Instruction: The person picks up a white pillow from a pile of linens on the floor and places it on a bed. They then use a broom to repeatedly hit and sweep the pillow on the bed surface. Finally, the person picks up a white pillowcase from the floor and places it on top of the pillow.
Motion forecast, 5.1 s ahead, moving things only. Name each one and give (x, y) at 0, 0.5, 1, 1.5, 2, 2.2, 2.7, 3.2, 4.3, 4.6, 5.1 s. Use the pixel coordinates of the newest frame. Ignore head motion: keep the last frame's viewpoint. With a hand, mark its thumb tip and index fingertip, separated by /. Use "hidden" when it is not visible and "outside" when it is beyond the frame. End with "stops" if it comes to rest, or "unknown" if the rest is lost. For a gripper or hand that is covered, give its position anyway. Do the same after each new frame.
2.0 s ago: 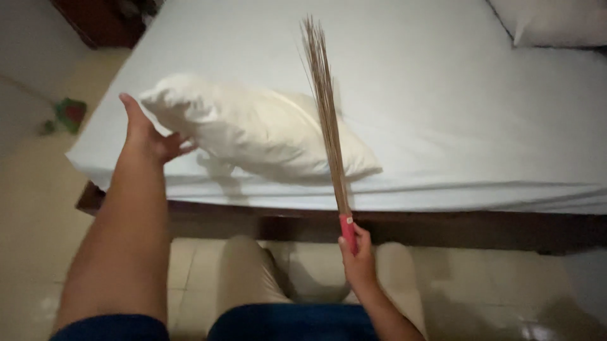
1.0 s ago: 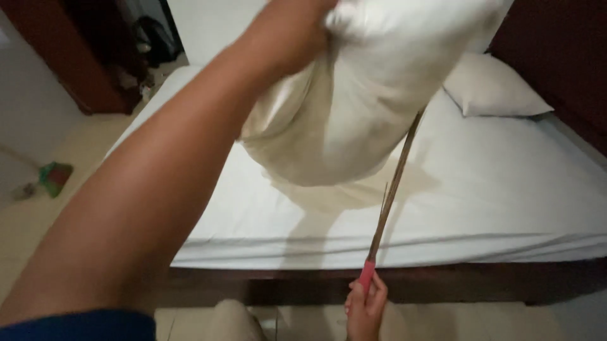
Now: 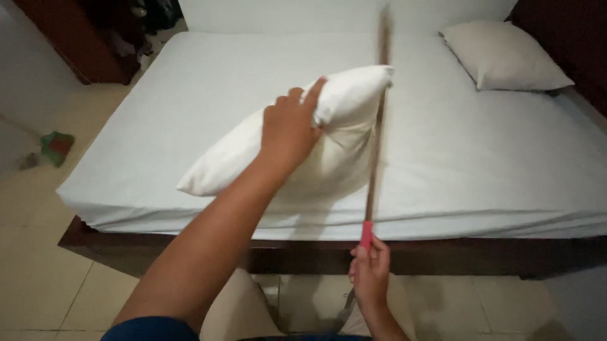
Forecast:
cream white pillow: (308, 142) (290, 143) (285, 145) (275, 142) (280, 152) (278, 148) (280, 153) (280, 158) (284, 163) (288, 166) (284, 161)
stick broom with red handle: (376, 152) (374, 170) (366, 160) (374, 174) (368, 165) (344, 150) (340, 154) (346, 152) (365, 164) (366, 166) (365, 170)
left hand: (321, 127)/(323, 79) (295, 123)/(292, 93) (291, 129)/(283, 97) (272, 124)/(268, 98) (279, 139)/(277, 111) (282, 135)/(271, 100) (282, 141)/(274, 108) (285, 145)/(279, 113) (289, 151)/(284, 121) (295, 156)/(292, 130) (286, 154)/(279, 121)
right hand: (361, 248)/(367, 237) (368, 245)/(375, 237) (370, 241)/(374, 234) (375, 240)/(377, 238) (371, 239)/(373, 234) (357, 245)/(360, 233) (349, 248)/(355, 235) (354, 249)/(360, 237) (366, 252)/(372, 245) stops

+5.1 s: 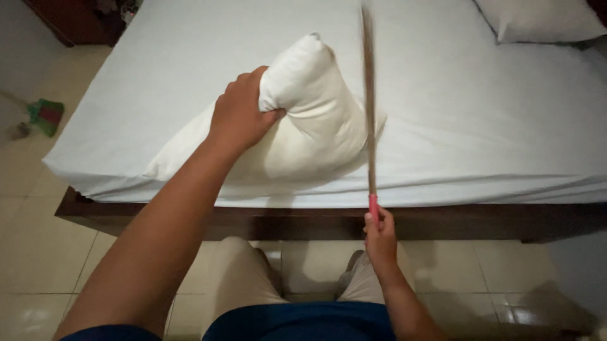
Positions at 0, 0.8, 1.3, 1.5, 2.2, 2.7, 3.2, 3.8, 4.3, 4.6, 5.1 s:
cream white pillow: (280, 121) (278, 124) (281, 129) (282, 131) (283, 135) (286, 135) (282, 134) (282, 134) (279, 131) (277, 133) (289, 110)
stick broom with red handle: (371, 128) (356, 127) (356, 124) (372, 128) (378, 144) (380, 137) (382, 147) (381, 144) (382, 139) (356, 125) (376, 129)
left hand: (281, 114)/(271, 75) (280, 116)/(266, 78) (287, 118)/(272, 80) (288, 123)/(275, 82) (293, 125)/(280, 87) (295, 128)/(286, 87) (289, 127)/(282, 87) (289, 126)/(281, 88) (287, 124)/(277, 96) (286, 125)/(276, 94) (298, 86)/(293, 63)
right hand: (369, 214)/(376, 209) (367, 223)/(375, 213) (365, 227)/(371, 209) (370, 220)/(376, 210) (376, 220)/(377, 216) (381, 210)/(386, 208) (382, 212)/(384, 212) (379, 209)/(383, 209) (380, 210)/(385, 207) (375, 223)/(378, 210) (372, 212)/(377, 206)

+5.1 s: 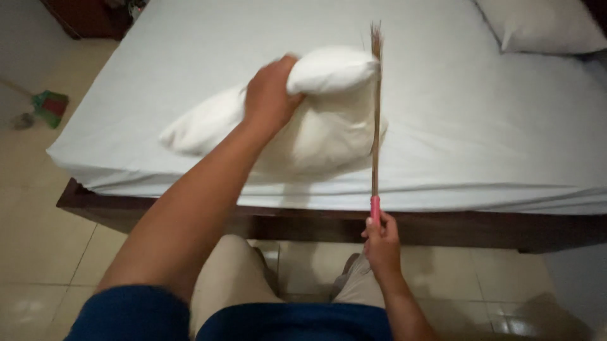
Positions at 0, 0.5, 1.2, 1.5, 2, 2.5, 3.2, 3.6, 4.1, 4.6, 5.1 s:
cream white pillow: (294, 116) (388, 68) (348, 135) (340, 127) stops
stick broom with red handle: (377, 137) (427, 120) (335, 148) (328, 165) (372, 143) (403, 151) (423, 134) (368, 154) (327, 143) (307, 170) (394, 150)
left hand: (304, 93)/(299, 71) (294, 95)/(294, 90) (285, 149)/(273, 133) (267, 162)/(248, 141) (289, 179)/(299, 151) (292, 178)/(288, 148) (291, 173)/(294, 148) (291, 174)/(292, 147) (290, 174)/(290, 147) (275, 179)/(271, 150) (271, 178)/(273, 151)
right hand: (371, 219)/(375, 213) (382, 239)/(394, 229) (350, 242)/(363, 228) (347, 252)/(359, 237) (375, 240)/(394, 225) (406, 229)/(411, 226) (403, 226)/(415, 220) (371, 233)/(376, 228) (347, 243)/(359, 229) (344, 247)/(355, 230) (381, 229)/(396, 223)

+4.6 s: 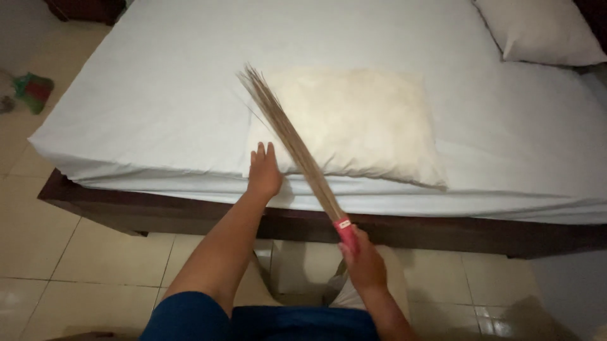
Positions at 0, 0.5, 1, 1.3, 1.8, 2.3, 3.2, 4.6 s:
stick broom with red handle: (305, 166) (395, 148) (422, 155) (324, 162) (427, 158) (346, 155) (424, 151) (339, 151)
right hand: (341, 245)/(353, 227) (380, 228)/(394, 221) (410, 229)/(419, 228) (349, 247)/(357, 235) (411, 230)/(419, 231) (372, 232)/(379, 221) (417, 230)/(425, 229) (376, 230)/(387, 216)

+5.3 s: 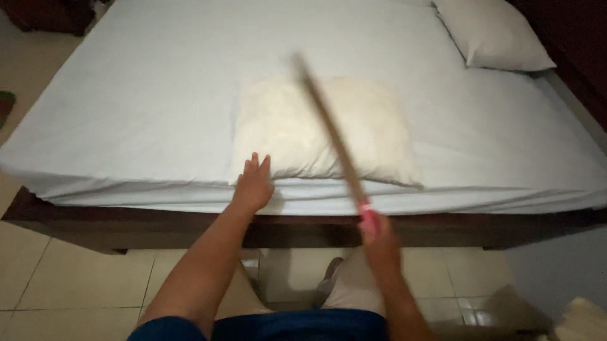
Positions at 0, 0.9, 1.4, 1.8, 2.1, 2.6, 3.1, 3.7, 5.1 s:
stick broom with red handle: (341, 152) (381, 152) (306, 167) (380, 151) (314, 161) (367, 152) (401, 155) (357, 148) (288, 163)
left hand: (268, 183)/(267, 158) (276, 179)/(277, 152) (278, 180)/(278, 155) (276, 181)/(279, 156) (278, 185)/(278, 155) (278, 186)/(278, 158) (277, 185)/(278, 158) stops
right hand: (366, 224)/(376, 214) (388, 227)/(396, 221) (337, 246)/(348, 228) (374, 226)/(387, 218) (335, 245)/(347, 230) (358, 227)/(372, 218) (396, 216)/(410, 211) (376, 220)/(386, 213) (332, 235)/(339, 220)

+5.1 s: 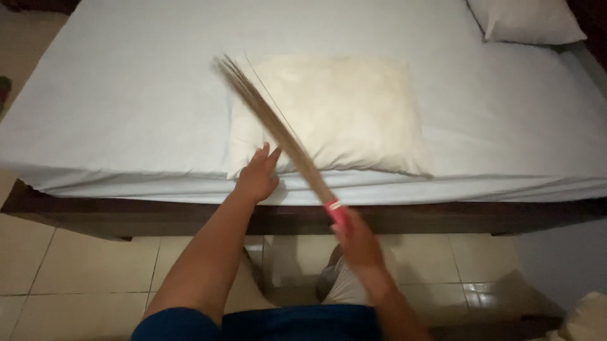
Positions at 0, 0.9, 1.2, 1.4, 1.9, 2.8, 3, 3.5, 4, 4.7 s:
cream white pillow: (325, 115) (325, 115) (325, 115) (325, 115) (303, 113) (298, 114) (299, 112) (314, 61) (332, 19) (321, 64)
stick broom with red handle: (289, 147) (446, 119) (427, 117) (419, 117) stops
left hand: (276, 178)/(279, 149) (267, 134)/(260, 114) (268, 118)/(262, 100) (300, 106)/(295, 86) (297, 133)/(296, 110) (295, 129)/(292, 110) (295, 123)/(290, 105) (259, 61)/(237, 74) (259, 71)/(233, 66) (273, 96)/(249, 135)
right hand: (335, 226)/(343, 210) (428, 179)/(447, 176) (402, 130)/(409, 121) (323, 112)/(336, 88) (316, 125)/(330, 105) (312, 127)/(325, 107) (317, 126)/(326, 112) (381, 89)/(407, 107) (421, 69)/(447, 76) (386, 115)/(384, 142)

